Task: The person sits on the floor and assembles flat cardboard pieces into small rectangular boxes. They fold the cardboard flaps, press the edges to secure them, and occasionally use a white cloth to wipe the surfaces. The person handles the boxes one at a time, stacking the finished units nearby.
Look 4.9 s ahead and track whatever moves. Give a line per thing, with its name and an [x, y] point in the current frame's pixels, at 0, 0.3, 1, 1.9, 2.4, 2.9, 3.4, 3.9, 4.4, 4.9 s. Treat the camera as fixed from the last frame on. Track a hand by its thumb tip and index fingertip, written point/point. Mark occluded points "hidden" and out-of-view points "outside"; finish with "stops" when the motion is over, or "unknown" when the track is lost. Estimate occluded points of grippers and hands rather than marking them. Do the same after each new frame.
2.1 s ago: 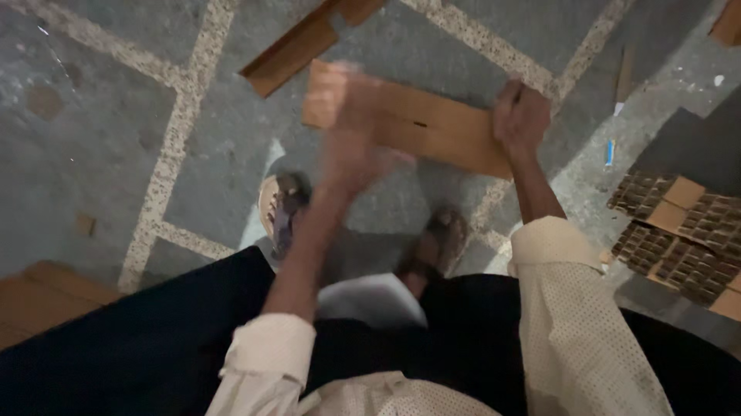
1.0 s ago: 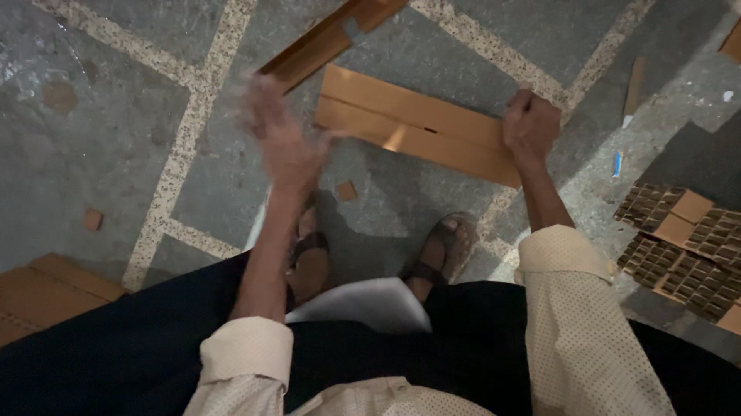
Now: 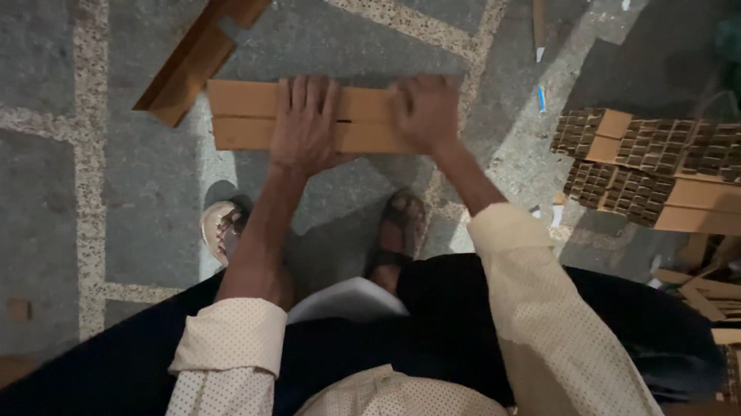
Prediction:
right hand: [394, 93]/[399, 88] [365, 152]/[379, 84] [361, 150]/[376, 86] stops

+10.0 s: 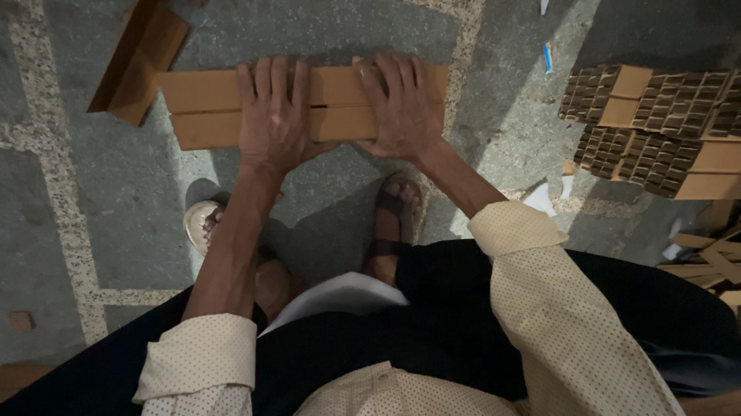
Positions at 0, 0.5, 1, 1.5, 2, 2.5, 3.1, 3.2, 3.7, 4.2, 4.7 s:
right hand: [345, 134]/[359, 63] [351, 135]/[360, 63] [409, 134]/[403, 61] [411, 137]/[404, 63] [423, 133]/[428, 56] [425, 140]/[426, 60] [448, 136]/[428, 57] [446, 137]/[427, 59] [442, 133]/[427, 62] stops

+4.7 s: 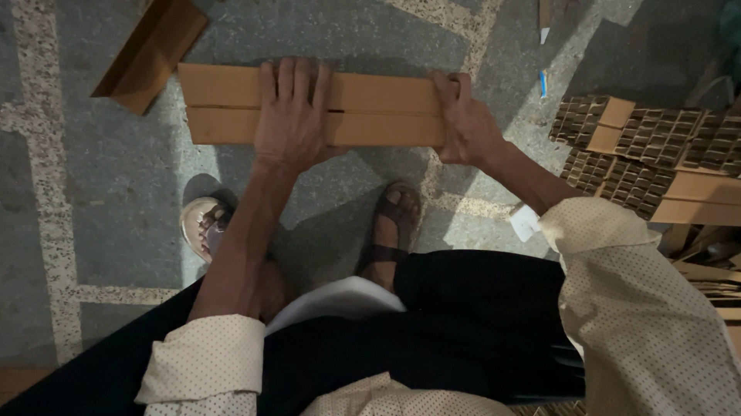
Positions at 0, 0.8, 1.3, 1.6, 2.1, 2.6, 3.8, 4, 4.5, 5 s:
left hand: [346, 141]/[322, 64] [345, 143]/[324, 60] [342, 143]/[325, 61] [346, 143]/[325, 62] [343, 142]/[323, 60] [345, 145]/[325, 61] [280, 144]/[239, 66] [276, 143]/[240, 66] [281, 143]/[244, 64] [235, 144]/[201, 59]
right hand: [437, 142]/[431, 72] [434, 145]/[439, 69] [382, 142]/[391, 62] [384, 152]/[379, 64] [387, 148]/[375, 64] [382, 149]/[361, 61] [376, 153]/[358, 70] [354, 156]/[353, 66] [314, 147]/[285, 62] [321, 152]/[289, 60]

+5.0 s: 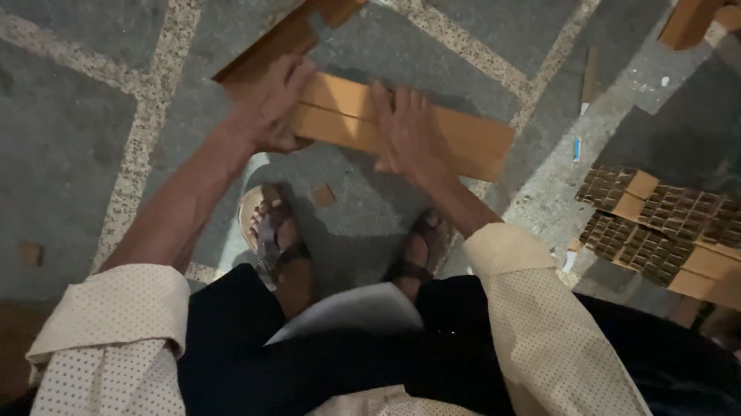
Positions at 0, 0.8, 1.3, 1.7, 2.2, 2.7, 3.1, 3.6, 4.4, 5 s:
left hand: [309, 142]/[313, 65] [296, 143]/[313, 66] [298, 141]/[303, 66] [293, 143]/[304, 69] [288, 141]/[305, 66] [298, 140]/[305, 65] [295, 138]/[304, 66] [297, 141]/[302, 65] [292, 141]/[292, 68] [290, 143]/[294, 73]
right hand: [376, 166]/[375, 82] [342, 150]/[330, 60] [345, 161]/[355, 59] [362, 153]/[355, 68] [380, 158]/[378, 74] [383, 156]/[384, 77] [385, 172]/[391, 81] [411, 169]/[426, 96] [460, 181]/[472, 111] [463, 174]/[483, 118]

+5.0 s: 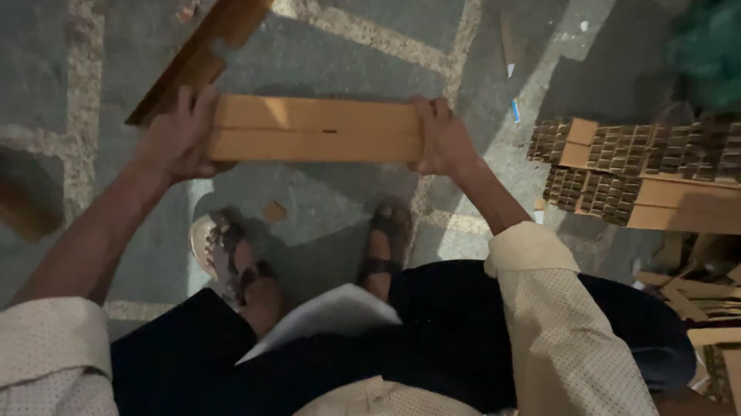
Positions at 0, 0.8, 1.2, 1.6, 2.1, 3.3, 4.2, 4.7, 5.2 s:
stack of folded brown cardboard pieces: [322, 131] [330, 132] [326, 141] [327, 139] [334, 141] [323, 147] [319, 154] stops
left hand: [231, 165]/[214, 95] [282, 184]/[264, 95] [316, 174]/[300, 102] [329, 165]/[326, 103] [343, 181]/[333, 103] [184, 105]/[170, 104] [166, 119]/[162, 126] [169, 122]/[159, 124] [173, 125]/[169, 134]
right hand: [410, 158]/[414, 99] [347, 170]/[365, 92] [326, 162]/[348, 95] [328, 168]/[333, 96] [334, 175]/[339, 104] [455, 104]/[438, 127] [446, 119]/[434, 135] stops

